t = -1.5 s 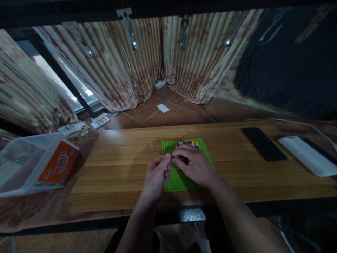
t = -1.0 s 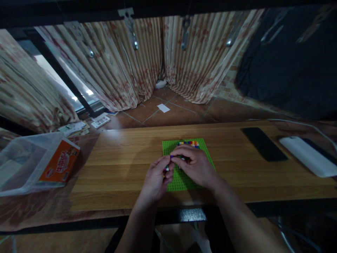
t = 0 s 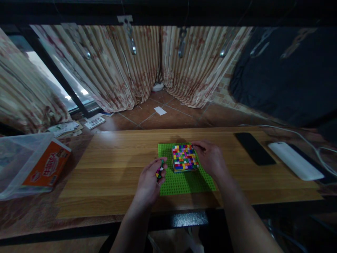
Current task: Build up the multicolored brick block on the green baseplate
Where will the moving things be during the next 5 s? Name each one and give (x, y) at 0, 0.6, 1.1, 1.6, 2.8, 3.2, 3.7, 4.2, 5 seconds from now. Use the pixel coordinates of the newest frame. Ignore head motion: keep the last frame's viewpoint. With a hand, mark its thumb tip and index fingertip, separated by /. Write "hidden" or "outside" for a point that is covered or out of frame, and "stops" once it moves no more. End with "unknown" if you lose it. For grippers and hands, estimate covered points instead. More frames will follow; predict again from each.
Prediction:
small green brick: (164, 161) (165, 159) (166, 160) (164, 160) (164, 161) (166, 162) (175, 154) (174, 151) (172, 150)
left hand: (164, 161)/(166, 159) (167, 161)/(167, 161) (167, 161)/(168, 160) (166, 160)/(166, 162) (163, 158)/(164, 167) (165, 159)/(165, 170) (159, 157)/(165, 163) stops
right hand: (195, 146)/(190, 146) (193, 146)/(189, 146) (192, 147)/(190, 146) (190, 139)/(187, 142) (166, 164)/(163, 160) (167, 163)/(163, 163) (177, 155)/(173, 153) (179, 151)/(176, 151) (175, 150)/(174, 151)

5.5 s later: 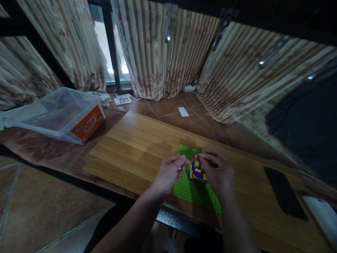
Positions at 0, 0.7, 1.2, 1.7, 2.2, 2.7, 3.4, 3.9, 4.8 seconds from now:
small pink brick: hidden (186, 160) (188, 161) (197, 158) (217, 156) (209, 156) (202, 154) stops
left hand: (188, 155)/(189, 164) (188, 155)/(190, 164) (192, 157)/(191, 165) (188, 154)/(192, 165) (184, 164)/(189, 160) (186, 158)/(185, 158) stops
right hand: (202, 157)/(199, 156) (201, 158)/(198, 157) (203, 161)/(200, 156) (198, 162)/(194, 159) (216, 157)/(214, 154) (211, 158)/(208, 156) (204, 157)/(201, 157) (206, 156)/(204, 157) (204, 153)/(202, 154)

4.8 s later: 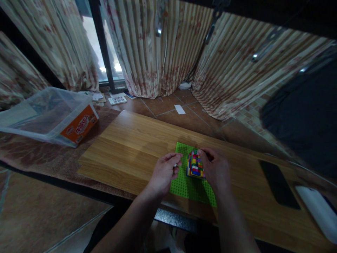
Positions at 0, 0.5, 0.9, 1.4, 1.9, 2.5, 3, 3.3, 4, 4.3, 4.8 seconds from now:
small dark green brick: hidden (182, 156) (182, 157) hidden hidden (200, 153) (200, 153) (198, 153) (199, 151) (199, 151) hidden
left hand: (183, 156)/(182, 157) (184, 153)/(183, 159) (183, 150)/(181, 163) (185, 151)/(183, 167) (168, 145)/(183, 160) (178, 154)/(183, 158) (184, 158)/(184, 159) (185, 157)/(184, 159) (182, 152)/(185, 159) (178, 157)/(184, 158) (186, 155)/(186, 160)
right hand: (200, 150)/(199, 151) (209, 148)/(205, 148) (186, 160)/(183, 156) (186, 162)/(180, 159) (183, 164)/(177, 159) (202, 157)/(198, 154) (205, 154)/(199, 153) (202, 154)/(200, 152) (202, 151)/(200, 151) (201, 151)/(200, 151) (199, 157)/(196, 153)

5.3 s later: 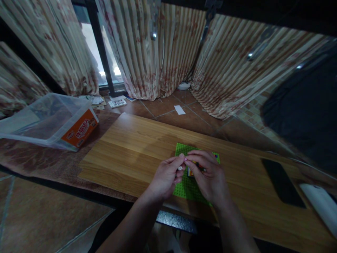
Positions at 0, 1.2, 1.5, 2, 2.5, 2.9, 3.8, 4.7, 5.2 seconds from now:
small pink brick: (185, 160) (204, 153) (203, 153) (203, 152) (204, 152) hidden hidden hidden hidden
small white brick: (180, 168) (182, 162) (180, 158) (178, 158) (180, 158) (187, 159) (198, 157) (207, 154) (206, 154)
left hand: (187, 156)/(185, 164) (185, 157)/(184, 159) (182, 152)/(182, 158) (179, 152)/(182, 157) (181, 159)/(184, 157) (188, 159)/(185, 162) (186, 159)/(183, 162) stops
right hand: (188, 161)/(186, 160) (206, 155)/(204, 155) (206, 154)/(206, 155) (205, 151)/(203, 152) (206, 151)/(204, 151) (193, 161)/(188, 156) (198, 160)/(196, 157) (209, 156)/(208, 155) (206, 156)/(207, 155)

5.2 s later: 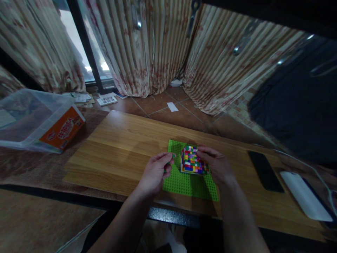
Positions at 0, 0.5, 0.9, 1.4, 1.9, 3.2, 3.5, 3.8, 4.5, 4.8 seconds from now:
small green brick: (173, 156) (174, 156) (174, 155) (173, 155) (175, 156) (199, 151) (198, 152) (198, 151) hidden hidden
right hand: (197, 152)/(198, 150) (195, 151)/(197, 148) (196, 150)/(198, 146) (179, 159)/(176, 156) (176, 160)/(174, 156) (200, 151)/(200, 150) (198, 150)/(200, 147) (198, 151)/(199, 147) (211, 145)/(210, 145) (186, 158)/(179, 154)

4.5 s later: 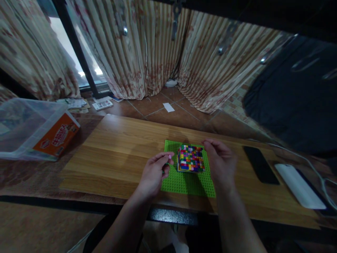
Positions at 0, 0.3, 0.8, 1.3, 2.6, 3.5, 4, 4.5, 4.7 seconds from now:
handful of small colored bricks: hidden hidden hidden (159, 164) (160, 165) (166, 168) (167, 169) (162, 167) (163, 166)
small pink brick: (170, 157) (173, 157) (173, 159) (207, 144) (198, 148) hidden hidden hidden hidden
small magenta brick: hidden hidden hidden hidden hidden (168, 163) (169, 160) (193, 150) (218, 143)
left hand: (173, 156)/(174, 155) (175, 157)/(174, 158) (176, 160)/(175, 158) (163, 156)/(165, 153) (161, 156)/(167, 154) (168, 150)/(174, 159) (169, 150)/(171, 165) (169, 152)/(170, 156) (167, 153)/(170, 155)
right hand: (205, 144)/(204, 143) (180, 157)/(174, 154) (177, 159)/(169, 155) (207, 146)/(204, 145) (202, 145)/(200, 144) (189, 151)/(185, 150) (171, 160)/(167, 159) (193, 152)/(196, 151) (213, 146)/(220, 146)

